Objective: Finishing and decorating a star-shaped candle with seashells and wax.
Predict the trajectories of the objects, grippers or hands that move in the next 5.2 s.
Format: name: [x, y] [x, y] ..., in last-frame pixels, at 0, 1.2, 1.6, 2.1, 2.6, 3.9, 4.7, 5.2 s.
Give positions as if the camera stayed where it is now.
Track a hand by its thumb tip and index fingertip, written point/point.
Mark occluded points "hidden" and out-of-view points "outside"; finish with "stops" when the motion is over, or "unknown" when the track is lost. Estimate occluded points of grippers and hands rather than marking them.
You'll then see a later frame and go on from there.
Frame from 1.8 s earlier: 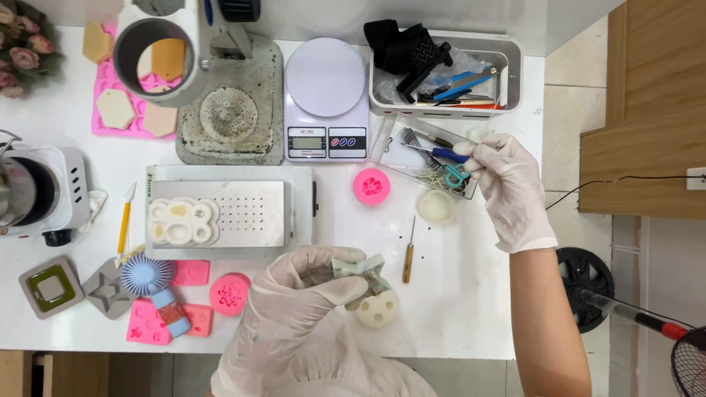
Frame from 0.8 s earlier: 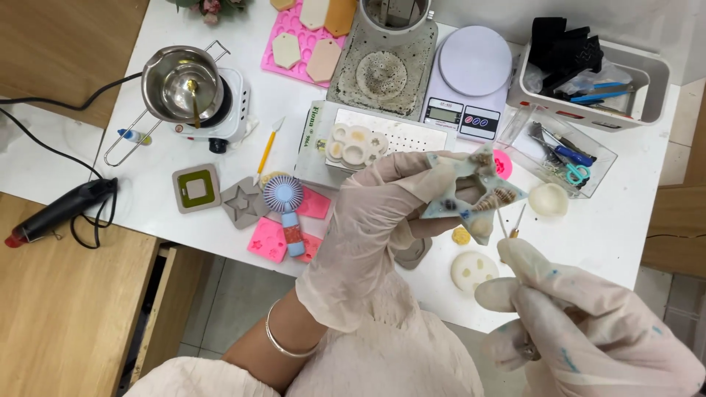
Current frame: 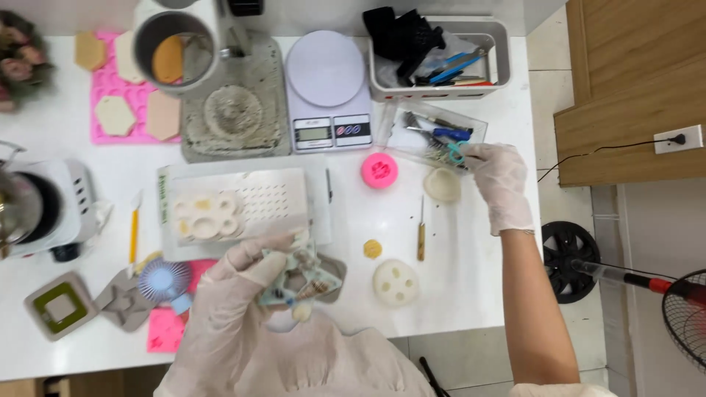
star-shaped seashell candle: [300, 280] [372, 258] [370, 259] [370, 262] [367, 262] [366, 263] [444, 213] [491, 223]
left hand: [275, 258]/[290, 242] [355, 240]/[358, 231] [354, 241]/[356, 230] [349, 244]/[351, 233] [349, 244]/[351, 233] [346, 248]/[349, 236] [432, 220]/[426, 192] [475, 251]/[481, 206]
right hand: [466, 159]/[464, 150] [438, 150]/[437, 146] [473, 123]/[469, 125] [482, 115]/[478, 122] [454, 141]/[456, 134] [457, 134]/[459, 135] [436, 176]/[438, 170] [494, 139]/[493, 143]

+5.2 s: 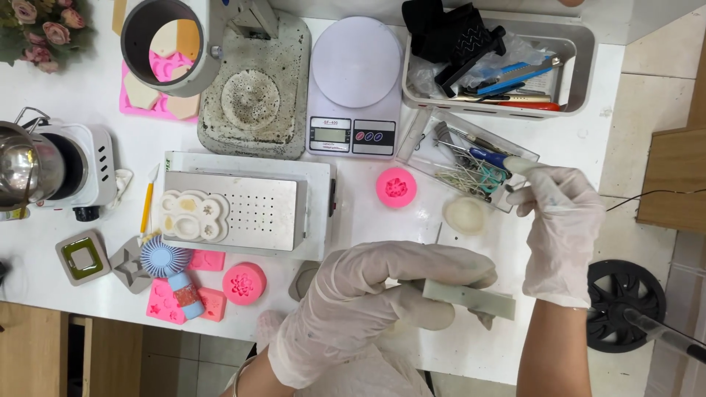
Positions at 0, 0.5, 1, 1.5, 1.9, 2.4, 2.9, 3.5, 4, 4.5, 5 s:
star-shaped seashell candle: [470, 300] [464, 301] [401, 251] [362, 279] [357, 288] [362, 310] [291, 259] [343, 236] [395, 218] [444, 230] [470, 266]
wick with metal tab: hidden hidden [505, 262] [450, 315] [368, 347] [348, 340] hidden hidden hidden hidden hidden
left hand: [442, 326]/[462, 277] [443, 321]/[446, 287] [382, 237]/[395, 216] [333, 255]/[346, 242] [317, 259]/[339, 243] [317, 284]/[343, 265] [261, 236]/[289, 221] [318, 215]/[323, 208] [372, 194]/[379, 184] [410, 199]/[441, 200] [453, 287]/[459, 248]
right hand: [531, 171]/[529, 174] [535, 201]/[524, 198] [498, 280]/[492, 258] [446, 344]/[431, 311] [359, 374]/[369, 385] [346, 366]/[360, 374] [549, 249]/[563, 245] [481, 161]/[484, 151] [455, 167]/[464, 162] [452, 166]/[457, 161] [472, 164]/[474, 157]

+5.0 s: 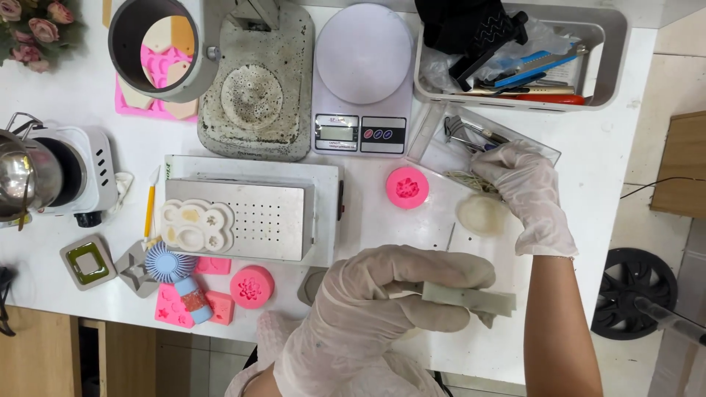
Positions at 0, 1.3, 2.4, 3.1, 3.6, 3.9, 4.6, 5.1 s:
star-shaped seashell candle: [470, 300] [415, 267] [398, 268] [390, 286] [362, 314] [299, 352] [213, 370] [172, 378]
thin white wick: hidden hidden hidden [419, 268] [387, 284] [325, 317] [233, 337] [196, 335]
left hand: [451, 322]/[458, 280] [409, 286]/[415, 244] [393, 271]/[400, 239] [397, 270]/[403, 265] [364, 291]/[372, 277] [312, 341]/[313, 312] [223, 354]/[216, 349] [180, 356]/[177, 336]
right hand: [477, 168]/[479, 160] [523, 158]/[520, 153] [473, 208]/[467, 194] [423, 272]/[433, 267] [400, 286]/[414, 284] [338, 313]/[350, 318] [241, 330]/[245, 336] [210, 331]/[217, 334]

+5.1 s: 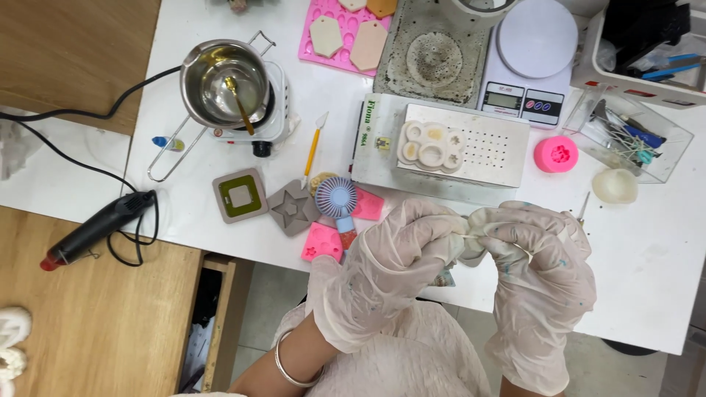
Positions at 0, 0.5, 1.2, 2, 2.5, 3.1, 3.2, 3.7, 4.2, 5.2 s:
star-shaped seashell candle: [443, 273] [408, 277] [356, 266] [339, 165] [330, 169] [334, 179] [332, 180] [332, 184] [334, 178] [400, 199]
thin white wick: [470, 236] [467, 241] [391, 226] hidden hidden hidden hidden hidden hidden [434, 216]
left hand: [450, 255]/[457, 234] [424, 254]/[430, 227] [369, 237]/[371, 226] [307, 138]/[343, 140] [274, 140]/[315, 131] [284, 151]/[318, 143] [285, 151]/[317, 146] [291, 156]/[323, 150] [297, 145]/[332, 149] [375, 179]/[392, 174]
right hand: [477, 235]/[494, 235] [478, 239]/[495, 241] [400, 233]/[405, 217] [387, 205]/[397, 205] [340, 195]/[361, 184] [341, 193]/[340, 197] [335, 191]/[337, 195] [328, 195]/[334, 201] [365, 205]/[369, 210] [554, 223]/[566, 229]

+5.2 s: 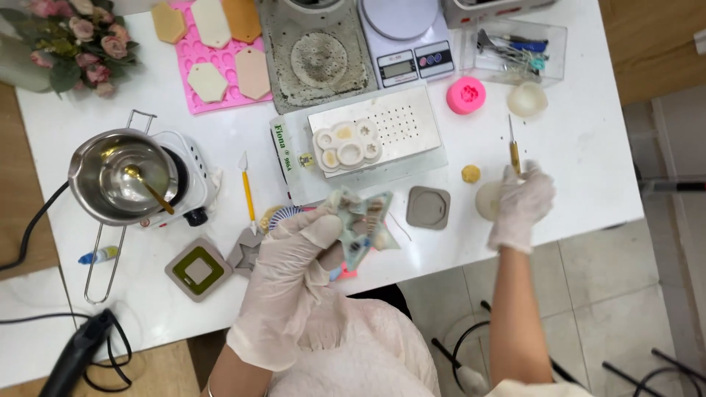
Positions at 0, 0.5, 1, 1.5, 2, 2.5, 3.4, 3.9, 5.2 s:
star-shaped seashell candle: [362, 225] [384, 211] [383, 212] [381, 226] [377, 236] [375, 245] [376, 247] [378, 249] [378, 255]
wooden-handled awl: [514, 152] [541, 143] [522, 195] [495, 268] [467, 284] [466, 295] [498, 288] [431, 311] [406, 338]
left hand: [329, 219]/[345, 204] [329, 216]/[335, 205] [307, 220]/[325, 196] [308, 231]/[322, 209] [308, 241]/[328, 215] [310, 244]/[330, 216] [310, 241]/[330, 217] [319, 242]/[339, 218] [322, 248]/[343, 228]
right hand: [505, 167]/[517, 167] [545, 152]/[556, 147] unknown

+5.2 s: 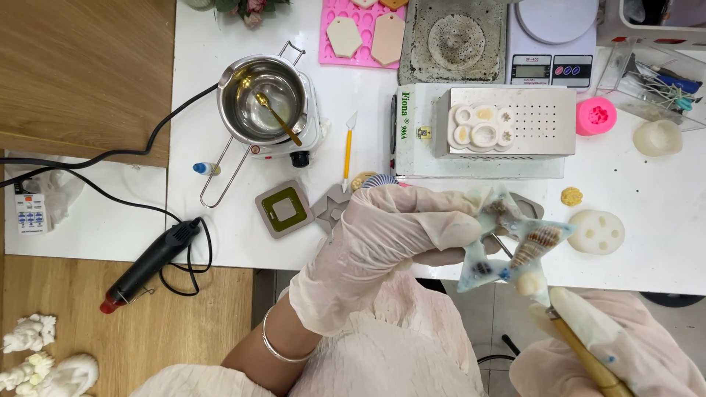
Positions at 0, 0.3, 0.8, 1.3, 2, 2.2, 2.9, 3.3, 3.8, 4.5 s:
star-shaped seashell candle: [514, 241] [514, 242] [513, 240] [506, 234] [442, 204] [450, 214] [519, 206] [521, 203] [513, 197] [521, 208]
wooden-handled awl: [560, 324] [561, 323] [558, 329] [564, 333] [594, 204] [591, 182] [576, 155] stops
left hand: [459, 219]/[474, 208] [458, 217]/[472, 206] [460, 217]/[476, 202] [453, 209]/[468, 196] [401, 181]/[433, 180] [407, 191]/[441, 178] [450, 197]/[457, 178] [451, 190]/[474, 173] [441, 187]/[468, 165] [444, 196]/[464, 174]
right hand: [566, 333]/[568, 288] [593, 318]/[547, 306] [559, 330]/[574, 290] [575, 337]/[565, 315] [572, 201]/[574, 193] [564, 210]/[566, 181] [453, 215]/[460, 202] [555, 218]/[560, 202] [561, 234]/[557, 222] [543, 242]/[542, 235]

